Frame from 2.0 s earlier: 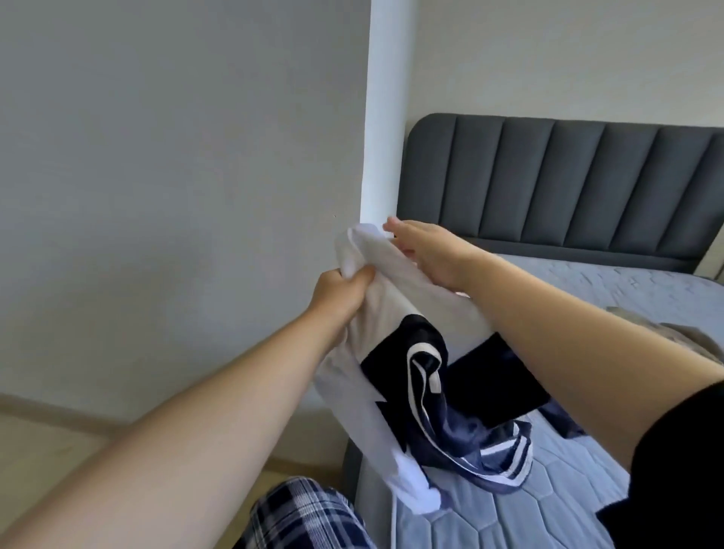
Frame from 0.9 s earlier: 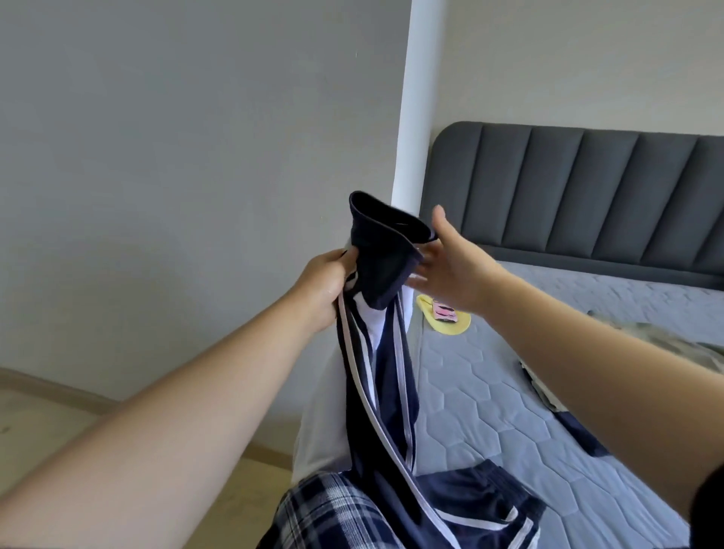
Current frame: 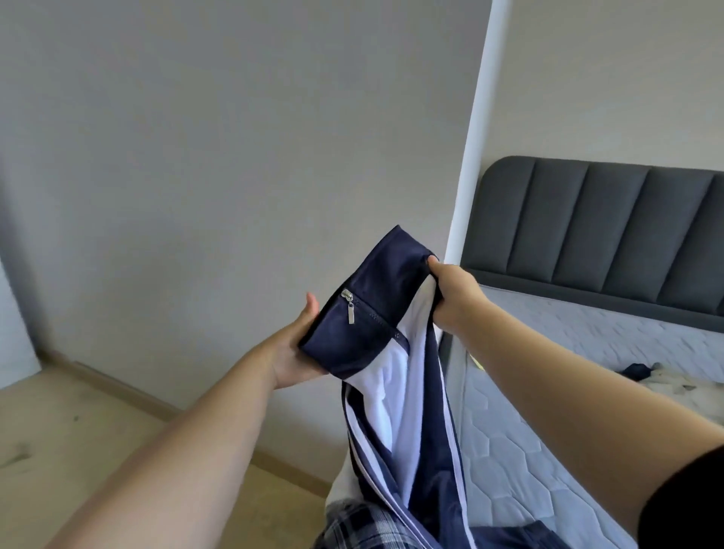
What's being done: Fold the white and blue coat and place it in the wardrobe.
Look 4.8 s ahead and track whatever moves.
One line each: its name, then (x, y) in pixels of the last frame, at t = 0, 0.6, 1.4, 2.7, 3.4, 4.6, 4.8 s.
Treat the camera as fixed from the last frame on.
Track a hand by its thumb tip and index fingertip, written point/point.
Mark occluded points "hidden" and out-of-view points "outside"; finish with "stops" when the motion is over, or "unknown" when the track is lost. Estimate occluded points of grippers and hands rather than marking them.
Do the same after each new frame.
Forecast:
white and navy zip-up coat: (396, 391) (297, 245) (246, 257) (295, 283) (518, 229) (587, 507) (588, 480)
left hand: (315, 291)/(363, 318) (269, 184)/(270, 180) (161, 123)/(169, 111) (238, 142)/(221, 143) outside (529, 363)/(527, 364) (559, 363)/(525, 332)
right hand: (421, 260)/(416, 268) (309, 38)/(297, 48) (301, 97)/(298, 118) (379, 131)/(379, 134) outside (636, 380)/(633, 383) (594, 372)/(621, 346)

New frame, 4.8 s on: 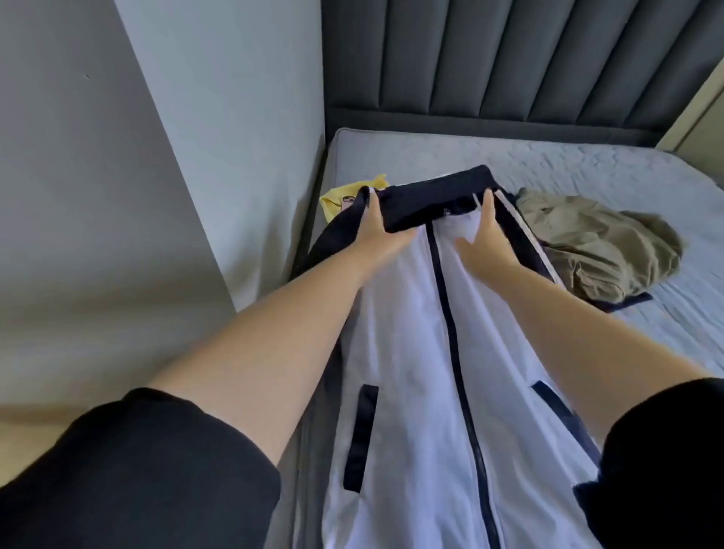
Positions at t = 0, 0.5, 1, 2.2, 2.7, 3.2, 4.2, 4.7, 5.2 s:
white and navy zip-up coat: (447, 362) (441, 392) (428, 381) (439, 447) (445, 432) (460, 464) (433, 438) (435, 445) (433, 445)
left hand: (415, 232)/(375, 194) (349, 403)/(342, 368) (352, 405)/(350, 370) (355, 524)/(360, 467) outside (479, 544)/(490, 528) (378, 488)/(364, 499) (371, 466)/(377, 415) (414, 422)/(414, 385)
right hand: (457, 232)/(489, 190) (406, 419)/(419, 387) (405, 413)/(419, 385) outside outside (619, 446)/(623, 449) (435, 471)/(433, 475) (453, 473)/(459, 481) (483, 348)/(477, 350)

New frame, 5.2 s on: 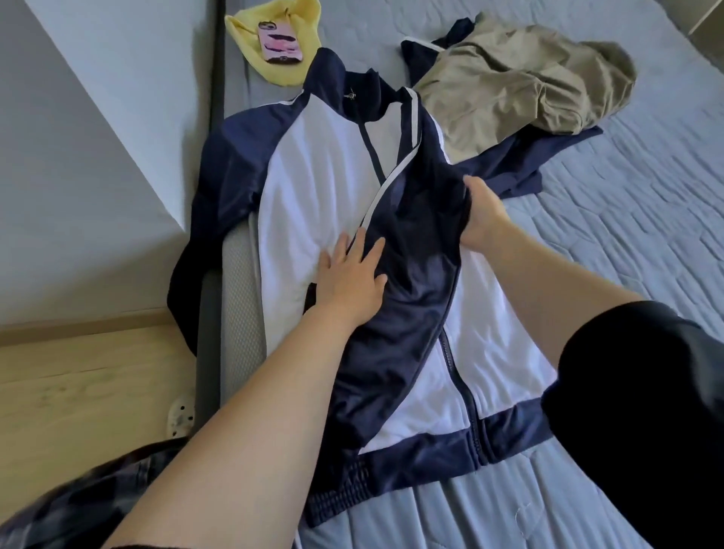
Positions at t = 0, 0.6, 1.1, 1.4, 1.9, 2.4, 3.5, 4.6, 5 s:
white and navy zip-up coat: (402, 289) (402, 283) (399, 282) (399, 281) (402, 299) (394, 288) (392, 257) (382, 291) (403, 283)
left hand: (381, 269)/(378, 233) (381, 261)/(372, 224) (368, 245)/(370, 217) (369, 246)/(370, 218) (374, 268)/(369, 229) (324, 309)/(327, 273) (174, 263)/(165, 264) (318, 228)/(331, 182) (323, 301)/(328, 305)
right hand: (449, 182)/(443, 187) (494, 183)/(510, 163) (413, 140)/(423, 155) (391, 152)/(386, 130) (418, 233)/(435, 207) (384, 279)/(395, 244) (325, 248)/(341, 219) (421, 195)/(393, 196) (439, 264)/(437, 275)

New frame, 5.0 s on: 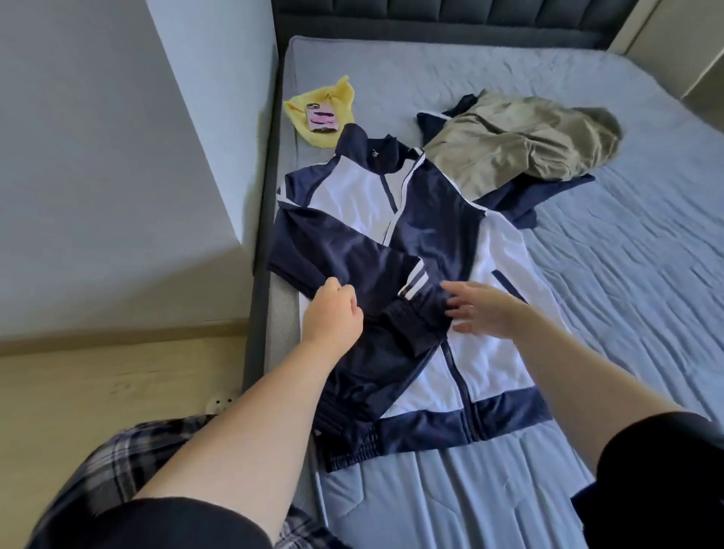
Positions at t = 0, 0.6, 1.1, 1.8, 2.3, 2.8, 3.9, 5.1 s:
left hand: (348, 303)/(351, 307) (343, 328)/(360, 323) (336, 327)/(349, 314) (318, 255)/(336, 252) (288, 230)/(301, 232) (330, 282)/(298, 252) (375, 326)/(371, 294) (346, 212)/(340, 215)
right hand: (441, 278)/(442, 290) (494, 311)/(488, 314) (536, 351)/(541, 342) (389, 278)/(401, 253) (401, 285)/(417, 259) (489, 272)/(496, 283) (429, 310)/(437, 281) (416, 209)/(438, 186)

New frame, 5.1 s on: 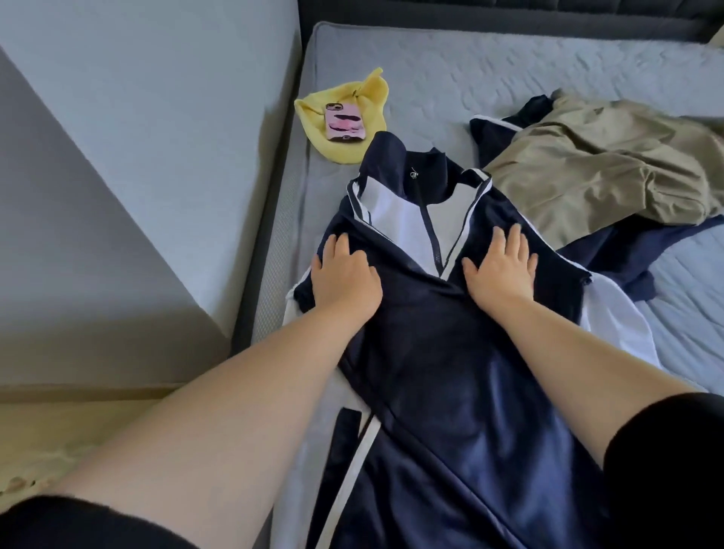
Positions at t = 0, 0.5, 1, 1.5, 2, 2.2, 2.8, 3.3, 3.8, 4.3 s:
white and navy zip-up coat: (452, 368) (440, 334) (446, 320) (464, 377) (453, 368) (452, 370) (510, 511) outside outside outside
left hand: (368, 262)/(359, 262) (355, 197)/(334, 190) (347, 183)/(354, 181) (403, 271)/(409, 248) (380, 263)/(378, 207) (365, 256)/(362, 239) (385, 340)/(390, 321) outside outside (453, 525)/(441, 446)
right hand: (468, 257)/(502, 225) (479, 184)/(489, 173) (501, 187)/(492, 178) (517, 243)/(508, 237) (453, 264)/(435, 204) (472, 244)/(466, 229) (598, 353)/(579, 330) outside/(686, 539) outside (491, 476)/(488, 411)

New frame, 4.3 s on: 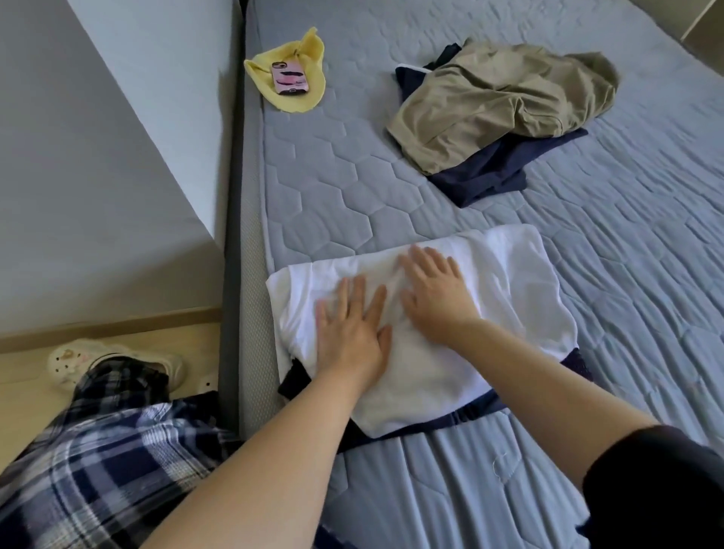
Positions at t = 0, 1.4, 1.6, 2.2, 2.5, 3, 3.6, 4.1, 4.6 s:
white and navy zip-up coat: (424, 334) (426, 339) (430, 337) (429, 335) (429, 323) (327, 307) (348, 310) (374, 306) (353, 320)
left hand: (385, 320)/(376, 280) (293, 307)/(263, 266) (296, 304)/(278, 300) (335, 332)/(312, 332) (320, 322)/(313, 308) (220, 244)/(214, 250) (293, 281)/(303, 253) (348, 295)/(335, 258) (316, 278)/(277, 242)
right hand: (406, 290)/(404, 258) (409, 303)/(414, 265) (398, 324)/(402, 290) (400, 320)/(401, 287) (393, 306)/(399, 276) (272, 282)/(263, 286) (365, 294)/(368, 276) (424, 286)/(425, 299) (382, 310)/(399, 313)

